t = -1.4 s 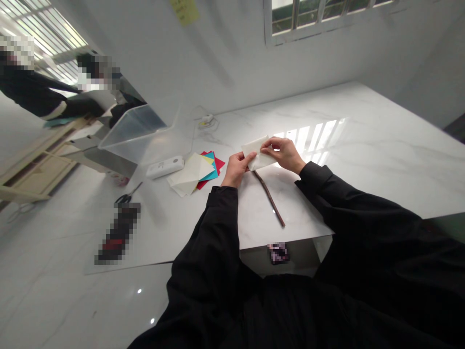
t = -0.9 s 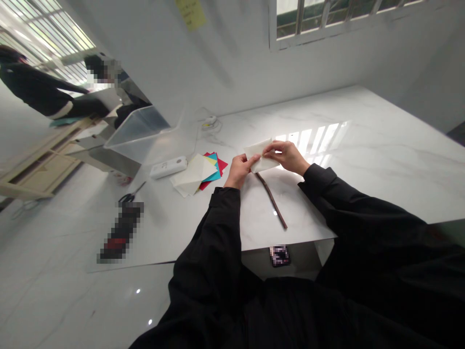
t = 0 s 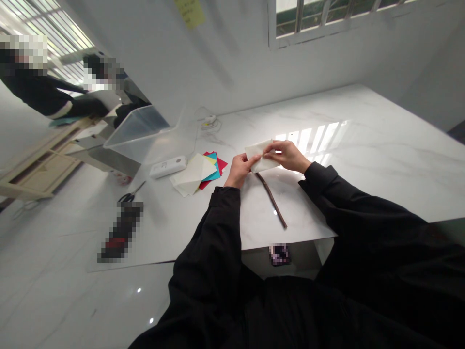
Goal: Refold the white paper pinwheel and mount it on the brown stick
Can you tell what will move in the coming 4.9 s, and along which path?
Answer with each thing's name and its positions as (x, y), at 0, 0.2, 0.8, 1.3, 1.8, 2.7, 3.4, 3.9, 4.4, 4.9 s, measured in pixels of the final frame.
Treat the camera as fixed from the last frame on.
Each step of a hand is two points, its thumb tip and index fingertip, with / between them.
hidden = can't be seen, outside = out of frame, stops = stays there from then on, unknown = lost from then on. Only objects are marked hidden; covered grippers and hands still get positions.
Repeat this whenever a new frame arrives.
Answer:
left hand: (263, 155)/(260, 156) (263, 155)/(261, 156) (264, 155)/(263, 154) (263, 154)/(261, 154) (263, 153)/(261, 153) (263, 154)/(261, 154) (264, 154)/(261, 154) (264, 155)/(261, 155) (260, 152)/(258, 151) (248, 147)/(246, 152)
right hand: (262, 156)/(263, 156) (262, 156)/(264, 157) (262, 154)/(265, 156) (261, 153)/(260, 135) (260, 154)/(263, 138) (262, 153)/(266, 151) (262, 154)/(265, 151) (262, 154)/(265, 152) (262, 146)/(266, 149) (266, 146)/(266, 148)

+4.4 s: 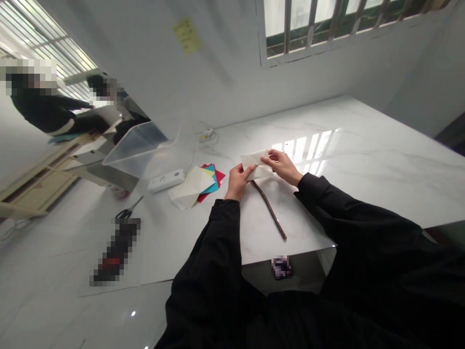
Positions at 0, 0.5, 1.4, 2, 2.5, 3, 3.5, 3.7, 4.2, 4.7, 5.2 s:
white paper pinwheel: (257, 165) (264, 159) (267, 167) (268, 166) (266, 168) (265, 165) (270, 158) (275, 153) (257, 143) stops
brown stick: (269, 207) (269, 207) (241, 203) (242, 206) (242, 207) (244, 208) (246, 203) (247, 201) (247, 192) stops
left hand: (257, 163)/(255, 162) (246, 158)/(244, 164) (257, 168)/(258, 161) (259, 172)/(262, 164) (259, 174)/(263, 166) (259, 173)/(264, 166) (260, 170)/(262, 168) (263, 175)/(264, 171) (252, 166)/(251, 163) stops
right hand: (259, 158)/(263, 160) (263, 158)/(263, 159) (265, 165)/(266, 166) (265, 166)/(266, 165) (265, 167)/(265, 165) (265, 166)/(262, 159) (270, 158)/(268, 152) (274, 152)/(274, 146) (268, 153)/(278, 172) (272, 153)/(275, 150) (273, 152)/(275, 155)

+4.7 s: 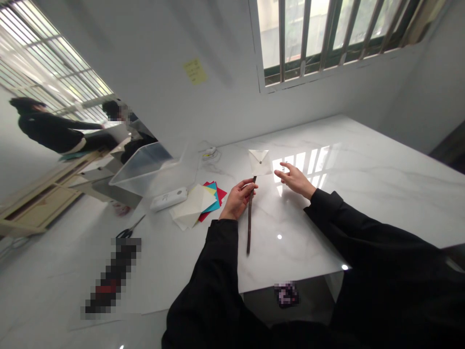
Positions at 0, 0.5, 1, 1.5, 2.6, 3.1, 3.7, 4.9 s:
right hand: (274, 171)/(276, 167) (274, 171)/(276, 172) (284, 184)/(283, 190) (281, 178)/(278, 170) (282, 183)/(280, 189) (281, 185)/(278, 188) (287, 180)/(286, 161) (280, 185)/(277, 190)

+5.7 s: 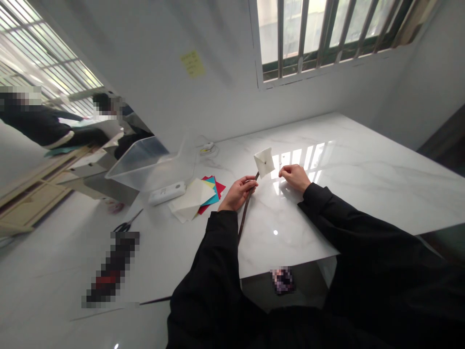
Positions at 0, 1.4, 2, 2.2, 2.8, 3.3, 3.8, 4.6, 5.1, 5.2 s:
right hand: (283, 173)/(280, 178) (278, 179)/(274, 183) (278, 180)/(275, 184) (278, 180)/(275, 184) (278, 180)/(275, 183) (282, 176)/(276, 173) (281, 176)/(278, 178) (275, 182)/(274, 187) stops

